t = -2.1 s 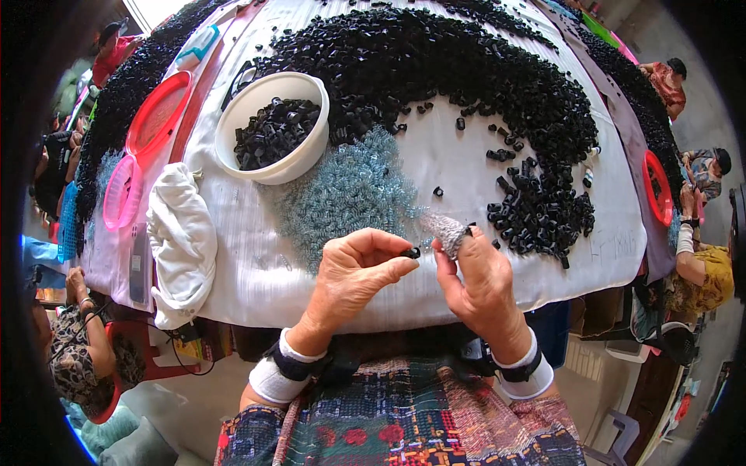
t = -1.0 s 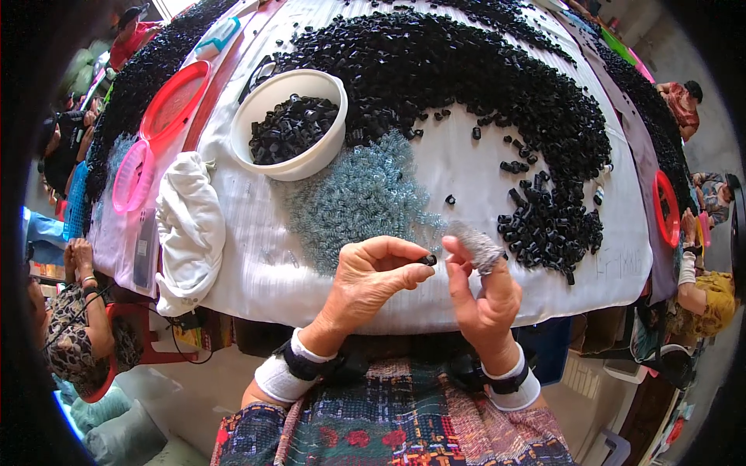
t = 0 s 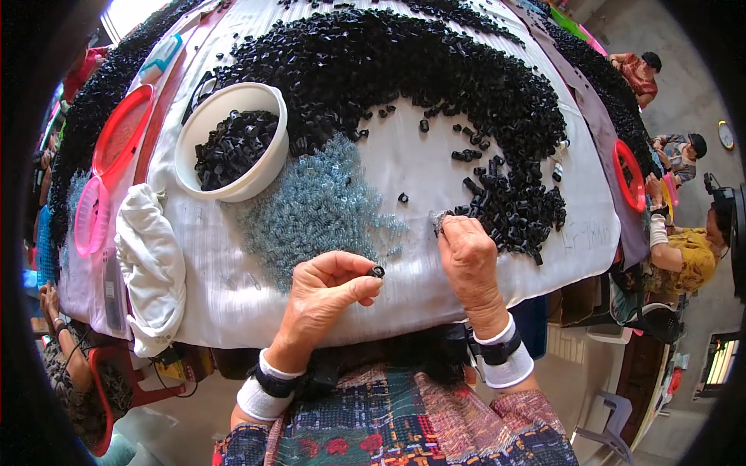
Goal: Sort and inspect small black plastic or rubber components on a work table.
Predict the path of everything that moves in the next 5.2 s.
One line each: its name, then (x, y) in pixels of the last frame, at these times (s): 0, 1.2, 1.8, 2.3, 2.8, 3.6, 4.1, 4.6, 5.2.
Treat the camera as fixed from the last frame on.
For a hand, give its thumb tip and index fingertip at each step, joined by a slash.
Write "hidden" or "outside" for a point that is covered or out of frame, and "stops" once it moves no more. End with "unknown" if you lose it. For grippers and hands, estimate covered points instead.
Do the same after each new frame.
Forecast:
small black plastic cap: (378, 271) (392, 274) (389, 277) (392, 274) (395, 273) (395, 276) (396, 281) (390, 275) (387, 270)
small black plastic insert: (439, 231) (394, 272) hidden hidden hidden hidden hidden hidden hidden
left hand: (375, 280)/(372, 268) (394, 284)/(391, 273) (389, 280)/(389, 275) (387, 281)/(386, 279) (393, 283)/(392, 280) (390, 283)/(389, 281) (390, 285)/(391, 281) (385, 280)/(385, 278) (388, 281)/(386, 269)
right hand: (445, 232)/(442, 226) (403, 270)/(413, 253) (399, 283)/(399, 270) (380, 297)/(394, 264) (389, 293)/(400, 272) (388, 290)/(402, 278) (389, 296)/(402, 283) (396, 282)/(390, 264) (400, 268)/(399, 252)

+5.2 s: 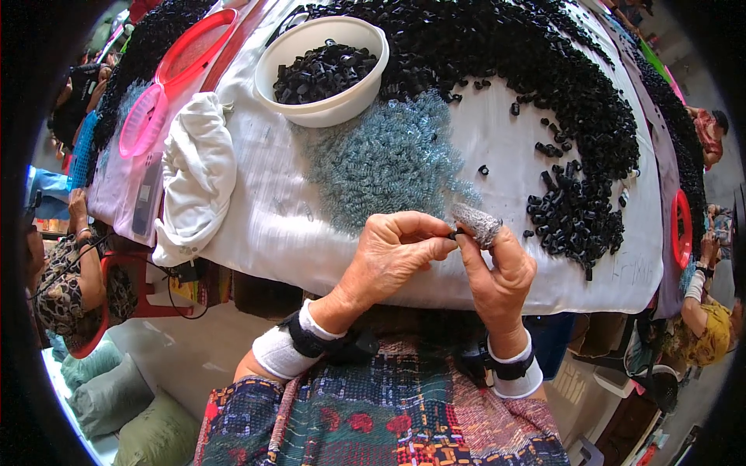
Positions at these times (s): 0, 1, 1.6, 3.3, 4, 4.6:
small black plastic cap: (452, 235) (451, 232) (455, 219) (455, 232) stops
left hand: (450, 246)/(450, 235) (447, 239)/(448, 234) (447, 228)/(449, 222) (445, 236)/(446, 232) (449, 226)/(447, 252) (450, 235)/(450, 246)
right hand: (465, 237)/(469, 220) (468, 234)/(472, 224) (448, 247)/(472, 209) (468, 245)/(477, 212) (456, 244)/(467, 228) (461, 242)/(475, 209)

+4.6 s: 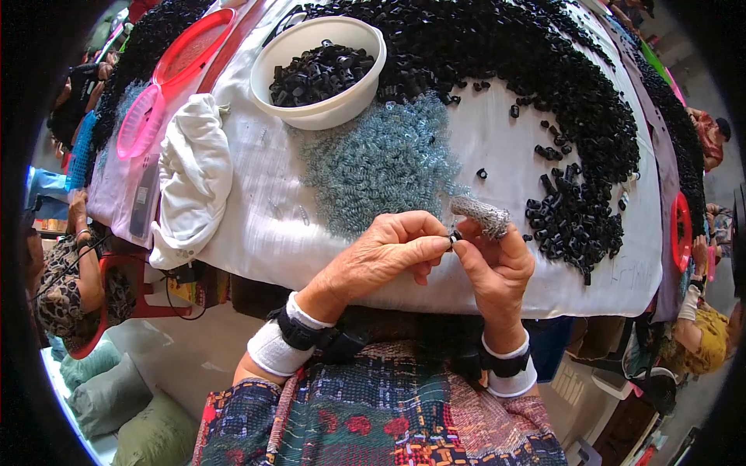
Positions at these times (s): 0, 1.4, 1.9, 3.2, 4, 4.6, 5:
small black plastic piece: (481, 174) (481, 174) (481, 174) (481, 174) (475, 189) stops
left hand: (446, 241)/(447, 251) (448, 240)/(454, 244) (443, 233)/(450, 244) (287, 74)/(323, 74) (425, 240)/(439, 239) (436, 239)/(447, 240) (447, 221)/(453, 221)
right hand: (457, 247)/(472, 213) (443, 249)/(466, 239) (441, 247)/(460, 240) (510, 213)/(513, 204) (485, 201)/(479, 183) (530, 187)/(535, 171) (461, 244)/(467, 218)

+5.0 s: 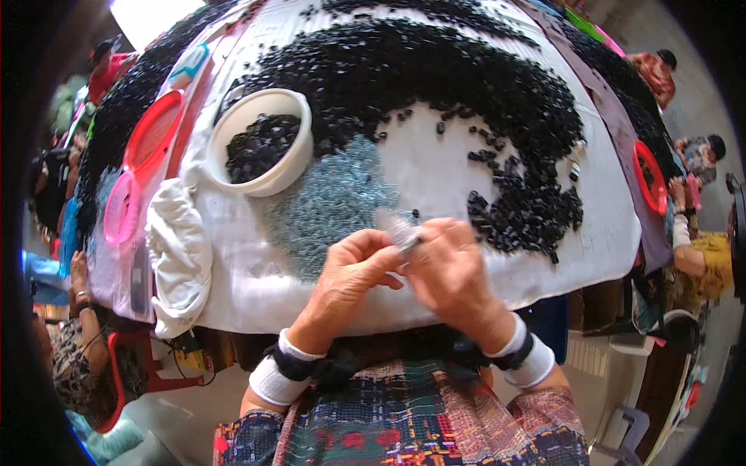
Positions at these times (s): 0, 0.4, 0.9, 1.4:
small black plastic cap: (399, 256) (365, 259) (379, 264) (381, 270)
left hand: (389, 247)/(398, 245) (368, 258)/(372, 252) (377, 268)/(386, 260) (376, 277)/(379, 268)
right hand: (406, 263)/(402, 240) (448, 261)/(452, 247) (421, 245)/(418, 230) (460, 234)/(459, 225)

